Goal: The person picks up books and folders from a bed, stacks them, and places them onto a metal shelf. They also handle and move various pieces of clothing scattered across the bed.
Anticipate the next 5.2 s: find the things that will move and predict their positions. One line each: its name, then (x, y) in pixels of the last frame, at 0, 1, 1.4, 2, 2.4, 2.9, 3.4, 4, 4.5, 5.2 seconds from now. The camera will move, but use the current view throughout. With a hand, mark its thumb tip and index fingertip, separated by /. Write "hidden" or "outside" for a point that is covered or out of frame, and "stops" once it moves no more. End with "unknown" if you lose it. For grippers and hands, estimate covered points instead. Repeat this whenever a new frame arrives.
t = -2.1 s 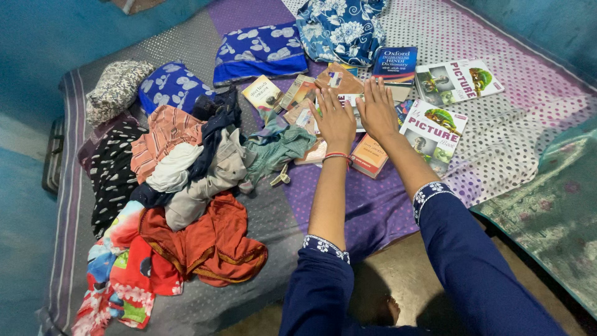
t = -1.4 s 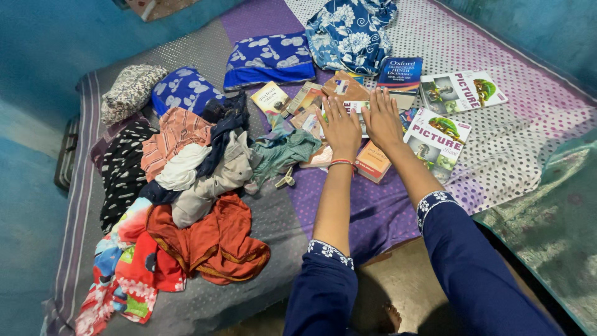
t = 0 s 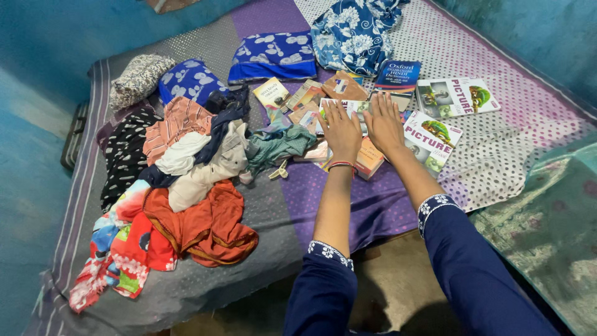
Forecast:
left hand: (354, 113)/(335, 100) (348, 111)/(332, 98) (349, 112)/(334, 98) (352, 114)/(338, 99) (359, 118)/(346, 104) (374, 118)/(362, 103) (391, 129)/(376, 114) (399, 141)/(384, 126) (396, 148)/(382, 134) (387, 164)/(386, 158)
right hand: (365, 113)/(376, 95) (380, 117)/(394, 100) (377, 120)/(392, 104) (376, 125)/(393, 110) (384, 131)/(402, 117) (403, 135)/(419, 122) (418, 144)/(435, 131) (427, 155)/(442, 142) (422, 163)/(439, 152) (414, 173)/(431, 162)

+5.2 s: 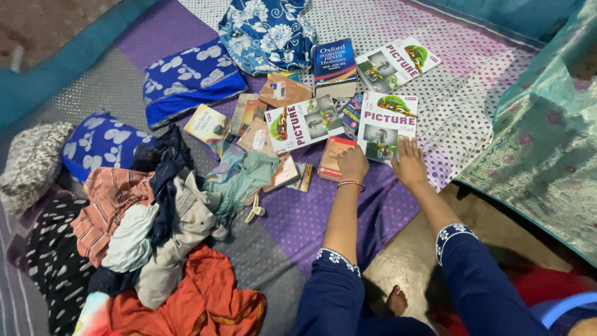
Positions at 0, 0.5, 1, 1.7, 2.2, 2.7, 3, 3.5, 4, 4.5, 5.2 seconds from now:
white My Picture Book with chameleon cover: (388, 127) (388, 127) (388, 127) (385, 121) (384, 117) (391, 111) (400, 99) (426, 90) (463, 92) (519, 100) outside
left hand: (361, 158)/(356, 151) (363, 166)/(355, 160) (373, 172)/(362, 170) (364, 141)/(361, 150) (363, 136)/(365, 134) (359, 137)/(360, 129) (364, 129)/(365, 120) (383, 122)/(385, 114) (409, 123)/(413, 116) (450, 128)/(455, 117) (530, 126)/(534, 111)
right hand: (391, 157)/(402, 139) (381, 174)/(378, 164) (373, 181)/(370, 168) (372, 161)/(372, 148) (394, 142)/(401, 138) (410, 139)/(412, 135) (421, 130)/(424, 123) (445, 127)/(450, 120) (480, 136)/(484, 128) (531, 148)/(538, 139) outside

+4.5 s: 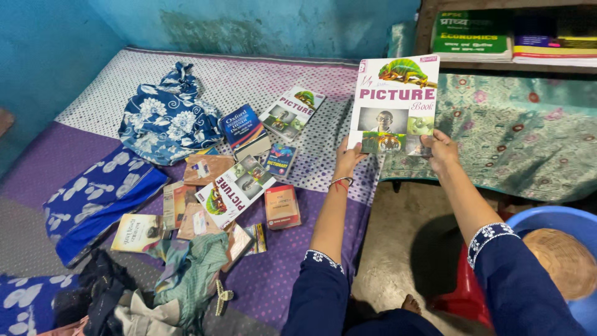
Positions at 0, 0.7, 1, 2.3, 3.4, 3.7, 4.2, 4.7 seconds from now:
white My Picture Book with chameleon cover: (395, 105) (460, 77) (475, 60) (491, 13) outside stops
left hand: (359, 144)/(359, 134) (412, 120)/(409, 109) (426, 107)/(421, 95) (440, 56)/(440, 49) (446, 40)/(459, 11) (447, 37)/(457, 8) (445, 51)/(456, 8) (446, 56)/(442, 18)
right hand: (422, 136)/(423, 128) (488, 115)/(488, 106) (503, 100)/(503, 91) (527, 42)/(531, 36) (481, 40)/(481, 10) (471, 39)/(480, 7) (476, 38)/(479, 5) (475, 36)/(482, 7)

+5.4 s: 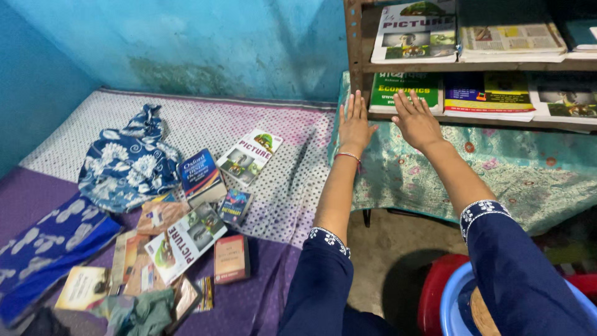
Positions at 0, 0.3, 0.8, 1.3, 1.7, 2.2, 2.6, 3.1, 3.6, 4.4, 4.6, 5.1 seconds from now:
white My Picture Book with chameleon cover: (187, 242) (187, 242) (187, 242) (187, 242) (187, 242) (187, 242) (187, 242) (187, 242) (187, 242) (209, 236) (206, 235) (193, 231)
left hand: (377, 128)/(361, 97) (371, 142)/(353, 113) (352, 155)/(332, 129) (320, 165)/(297, 144) (297, 173)/(273, 153) (271, 186)/(245, 170) (254, 201)/(228, 189) (231, 217)/(205, 209) (217, 236)/(195, 233) (222, 248)/(228, 247) (215, 241)/(221, 241) (201, 240)/(197, 239)
right hand: (393, 119)/(396, 95) (385, 133)/(387, 108) (364, 152)/(365, 127) (334, 163)/(333, 140) (311, 170)/(309, 147) (285, 182)/(281, 160) (270, 193)/(264, 173) (245, 207)/(238, 190) (233, 221)/(229, 206) (237, 239)/(239, 223) (236, 240)/(240, 223) (227, 227)/(233, 219)

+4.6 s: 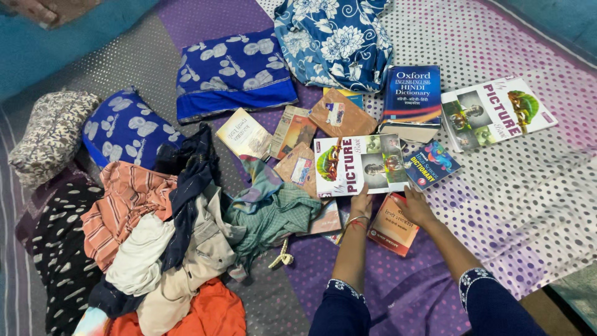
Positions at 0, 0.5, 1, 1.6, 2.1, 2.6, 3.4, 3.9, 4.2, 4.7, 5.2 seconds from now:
white My Picture Book with chameleon cover: (361, 165) (357, 155) (410, 165) (508, 184) outside outside outside outside outside outside outside
left hand: (367, 179)/(368, 180) (356, 169)/(350, 163) (378, 166)/(379, 162) (468, 194)/(451, 160) (532, 226)/(527, 186) outside outside outside outside outside outside
right hand: (392, 198)/(405, 181) (398, 181)/(404, 173) (439, 174)/(437, 170) (522, 207)/(530, 200) (589, 257)/outside outside outside outside outside outside outside

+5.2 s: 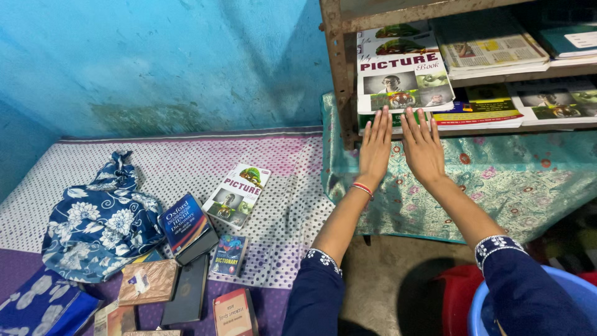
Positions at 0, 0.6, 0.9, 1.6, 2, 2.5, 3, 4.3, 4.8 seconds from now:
white My Picture Book with chameleon cover: (404, 74) (395, 57) (400, 50) (397, 47) (396, 49) (401, 48) (398, 47) (396, 55) (396, 55)
left hand: (384, 140)/(390, 111) (375, 127)/(381, 94) (377, 116)/(385, 87) (375, 120)/(384, 85) (374, 119)/(382, 85) (375, 117)/(384, 86) (374, 116)/(382, 85) (357, 149)/(340, 130) (328, 176)/(309, 159)
right hand: (406, 141)/(403, 115) (397, 122)/(401, 93) (400, 116)/(406, 86) (398, 116)/(403, 82) (401, 110)/(402, 78) (404, 114)/(406, 79) (406, 112)/(405, 76) (371, 153)/(374, 123) (347, 179)/(348, 149)

